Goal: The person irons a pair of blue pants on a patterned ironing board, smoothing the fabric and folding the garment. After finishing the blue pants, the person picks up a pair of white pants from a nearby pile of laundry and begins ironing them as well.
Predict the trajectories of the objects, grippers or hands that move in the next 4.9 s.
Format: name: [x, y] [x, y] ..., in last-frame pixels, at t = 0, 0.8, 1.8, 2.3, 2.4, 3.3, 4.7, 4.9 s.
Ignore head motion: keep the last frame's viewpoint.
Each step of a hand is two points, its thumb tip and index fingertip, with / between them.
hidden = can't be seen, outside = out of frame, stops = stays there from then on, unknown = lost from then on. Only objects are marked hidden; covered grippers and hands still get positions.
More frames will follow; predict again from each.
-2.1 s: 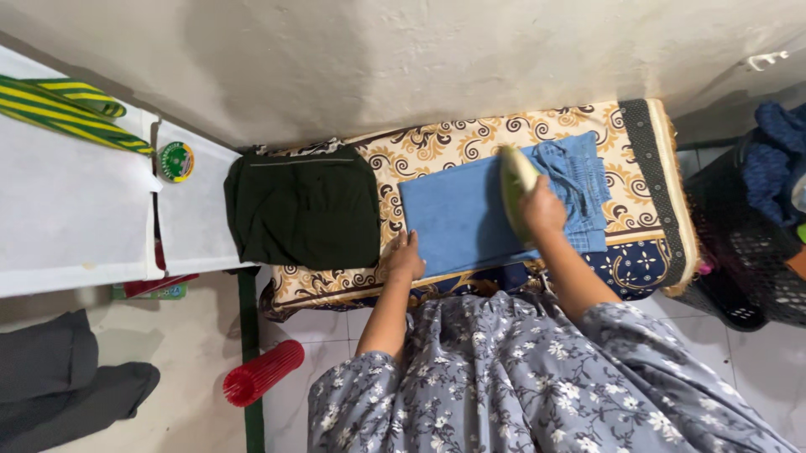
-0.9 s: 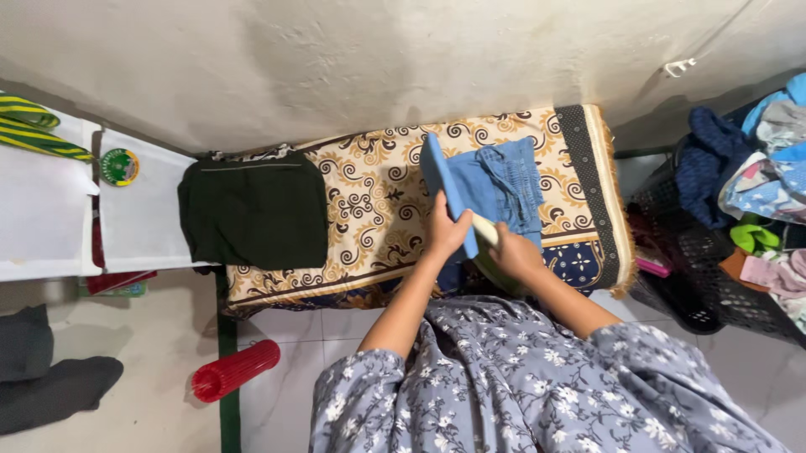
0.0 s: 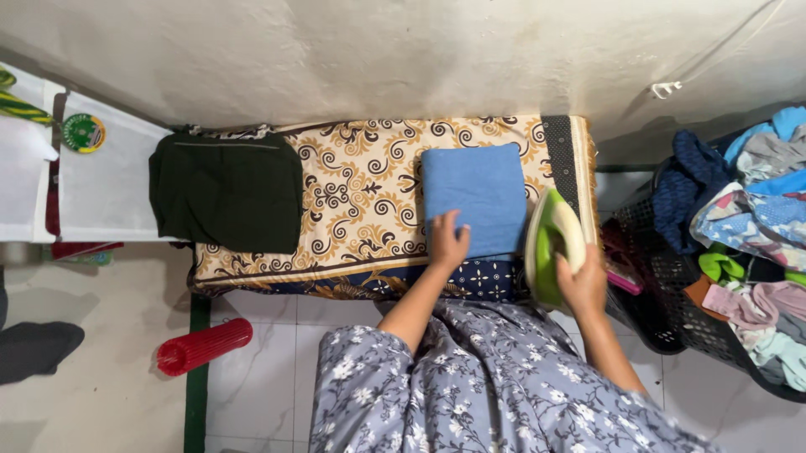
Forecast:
green and cream iron: [553, 245] [523, 202] [559, 207] stops
blue pants: [474, 201] [468, 203] [460, 212] [449, 214] [442, 214] [346, 200] [365, 190] [365, 190]
folded dark olive garment: [227, 191] [227, 191] [227, 191] [227, 191] [227, 191] [227, 191] [225, 174] [223, 175]
left hand: [466, 226]/[457, 210] [446, 221]/[423, 222] [430, 226]/[427, 230] [434, 236]/[441, 228] [430, 236]/[439, 226] [330, 269]/[337, 249] [132, 153]/[119, 141] [146, 153]/[125, 142]
right hand: [559, 256]/[579, 246] [526, 207]/[545, 195] [559, 208]/[582, 202] [500, 216]/[507, 207] [501, 203]/[478, 217] [372, 212]/[375, 194] [268, 141]/[277, 133] [268, 138]/[273, 131]

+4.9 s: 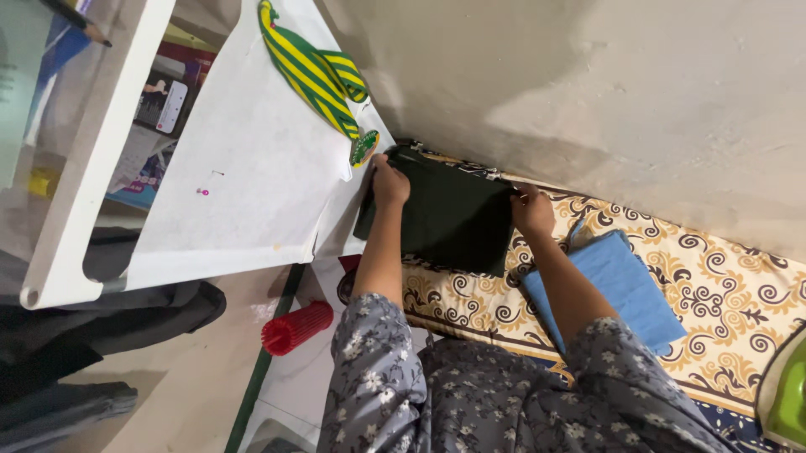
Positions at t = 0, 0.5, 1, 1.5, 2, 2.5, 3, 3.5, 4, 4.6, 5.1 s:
green and cream iron: [786, 388] [786, 388] [786, 388] [786, 388] [786, 388] [786, 388] [786, 388] [786, 388] [786, 388] [786, 388] [730, 395]
blue pants: [607, 294] [607, 294] [607, 294] [607, 294] [607, 294] [598, 322] [507, 278] [431, 223] stops
folded dark olive garment: [447, 211] [442, 213] [441, 215] [442, 219] [437, 224] [486, 253] stops
left hand: [395, 167]/[382, 151] [428, 214]/[419, 176] [429, 217]/[415, 179] [429, 219]/[405, 181] [513, 254]/[507, 236] [567, 308]/[542, 287] [460, 296]/[453, 276] [398, 232]/[366, 206] [479, 226]/[462, 185] [463, 249]/[446, 212] [489, 345]/[465, 319]
right hand: [514, 198]/[520, 192] [476, 254]/[501, 245] [474, 252]/[476, 248] [485, 251]/[489, 250] [648, 328]/[678, 345] [614, 347]/[599, 347] [540, 301]/[543, 290] [466, 258]/[481, 241] [553, 347]/[564, 333] [620, 397]/[633, 390] outside

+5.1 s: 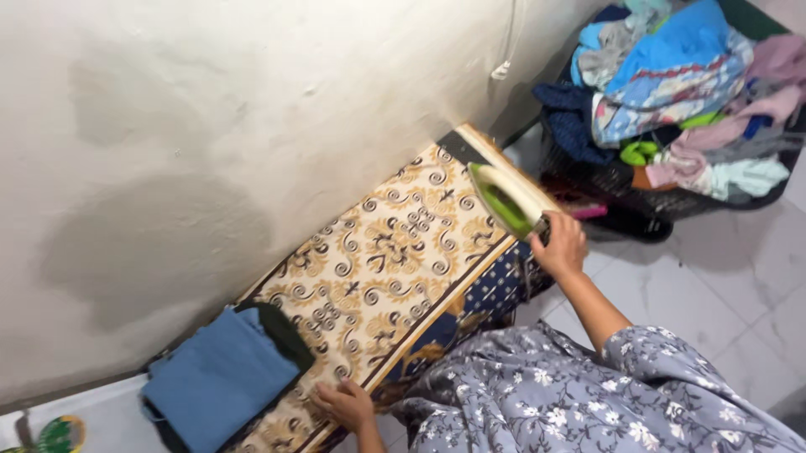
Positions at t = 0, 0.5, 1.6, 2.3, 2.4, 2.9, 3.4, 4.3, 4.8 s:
green and cream iron: [508, 203] [520, 193] [562, 170] stops
bright blue garment with printed panel: [671, 73] [671, 73] [671, 73] [671, 73] [671, 73] [711, 67] outside outside outside
emerald green garment: hidden hidden hidden hidden hidden hidden [710, 82] [706, 83] outside
left hand: [344, 372]/[310, 379] [422, 353]/[394, 360] [504, 306]/[479, 315] [565, 264]/[540, 272] [565, 268]/[541, 275] [570, 265]/[544, 272] [569, 255]/[544, 260] [581, 261]/[554, 266] [584, 248]/[555, 255]
right hand: [534, 237]/[547, 213] [542, 218]/[546, 192] [659, 170]/[662, 156] [767, 168]/[764, 149] [762, 165]/[767, 148] [728, 108]/[722, 85] outside [694, 114]/[689, 104] outside

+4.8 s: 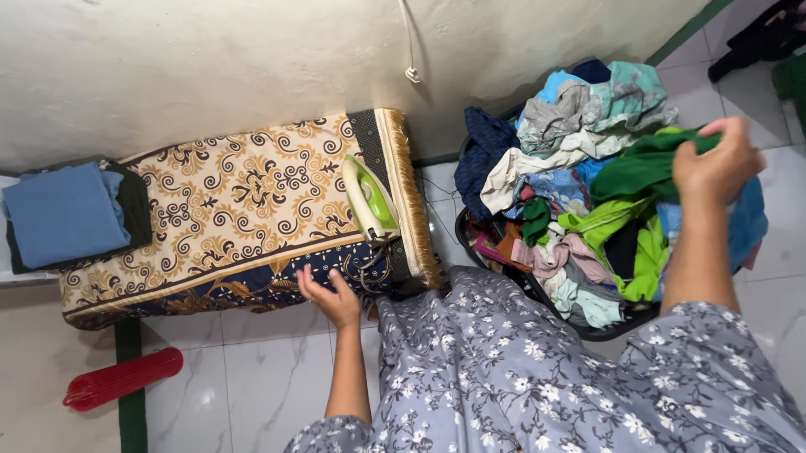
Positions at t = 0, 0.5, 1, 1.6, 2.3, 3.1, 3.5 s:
white pants: [516, 172] [516, 172] [516, 172] [514, 167] [551, 194] [537, 182] [533, 179]
emerald green garment: [649, 166] [675, 115] [638, 150] [607, 179] [607, 179] [628, 161] [630, 168]
left hand: [333, 271]/[306, 267] [385, 226]/[360, 211] [396, 229]/[375, 213] [387, 237]/[366, 223] [396, 232]/[380, 219] [382, 244]/[366, 233] [403, 236]/[392, 224]
right hand: [691, 157]/[701, 147] [756, 78]/[757, 60] unknown

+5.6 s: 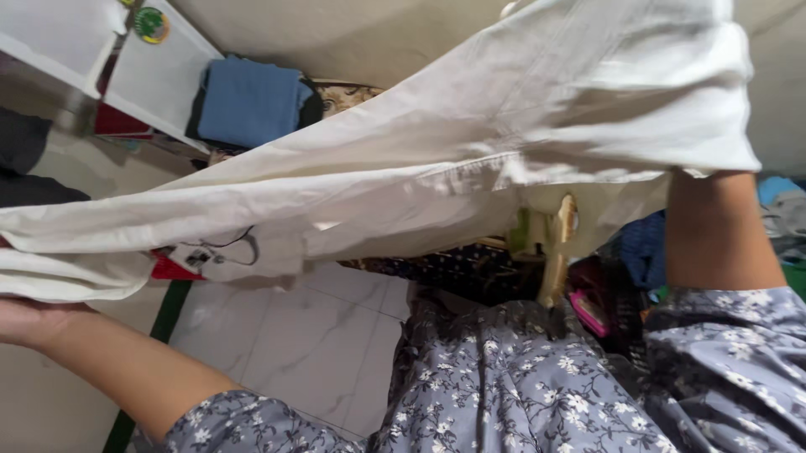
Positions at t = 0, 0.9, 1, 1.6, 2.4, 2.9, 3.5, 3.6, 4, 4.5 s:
green and cream iron: [529, 232] [529, 232] [529, 232] [529, 232] [529, 232] [529, 232] [529, 232] [529, 232] [480, 193] [498, 187]
white pants: [441, 164] [348, 198] [315, 190] [237, 166] [231, 198] [237, 201] [309, 164] [306, 161] stops
left hand: outside [291, 188]/[303, 186] [259, 171]/[273, 168] [144, 107]/[170, 101] [4, 167]/[24, 150] [25, 82]/[10, 82] [232, 101]/[218, 75] [228, 102]/[211, 79] [306, 192]/[304, 167] [315, 180]/[308, 167]
right hand: [642, 49]/[684, 27] [354, 285]/[349, 273] [372, 261]/[372, 254] [333, 194]/[348, 156] [508, 216]/[515, 218] [508, 231]/[506, 228] [471, 179]/[479, 175] [463, 180]/[475, 170] [483, 202]/[504, 192] [492, 191]/[514, 179]

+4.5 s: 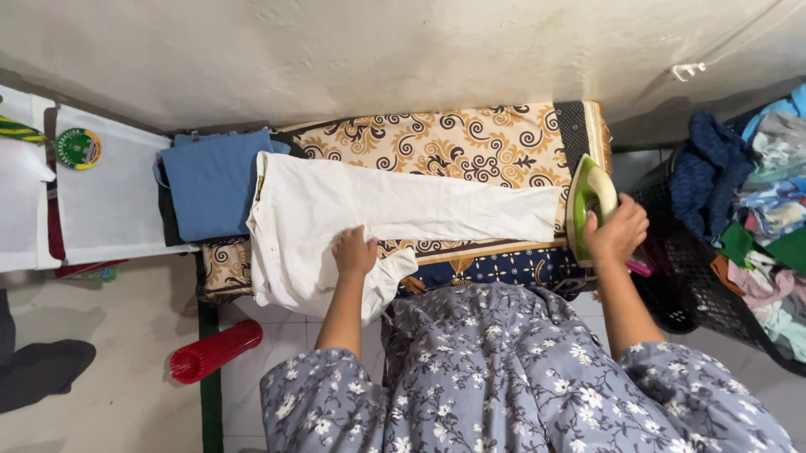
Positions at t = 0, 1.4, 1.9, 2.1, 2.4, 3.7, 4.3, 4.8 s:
green and cream iron: [591, 205] [623, 221] [600, 216] [599, 215] [566, 203] [567, 206] [559, 199] [542, 178]
white pants: [353, 216] [382, 217] [357, 216] stops
left hand: [376, 240]/[363, 226] [422, 204]/[410, 181] [393, 254]/[372, 230] [393, 257]/[377, 230] [395, 257]/[379, 231] [396, 259]/[374, 237] [422, 273]/[388, 252] [420, 279]/[391, 258]
right hand: [590, 214]/[618, 199] [568, 214]/[572, 195] [593, 227]/[624, 205] [601, 222]/[623, 213] [567, 206]/[586, 204] [572, 204]/[593, 202] [563, 195]/[582, 190] [542, 175]/[562, 168]

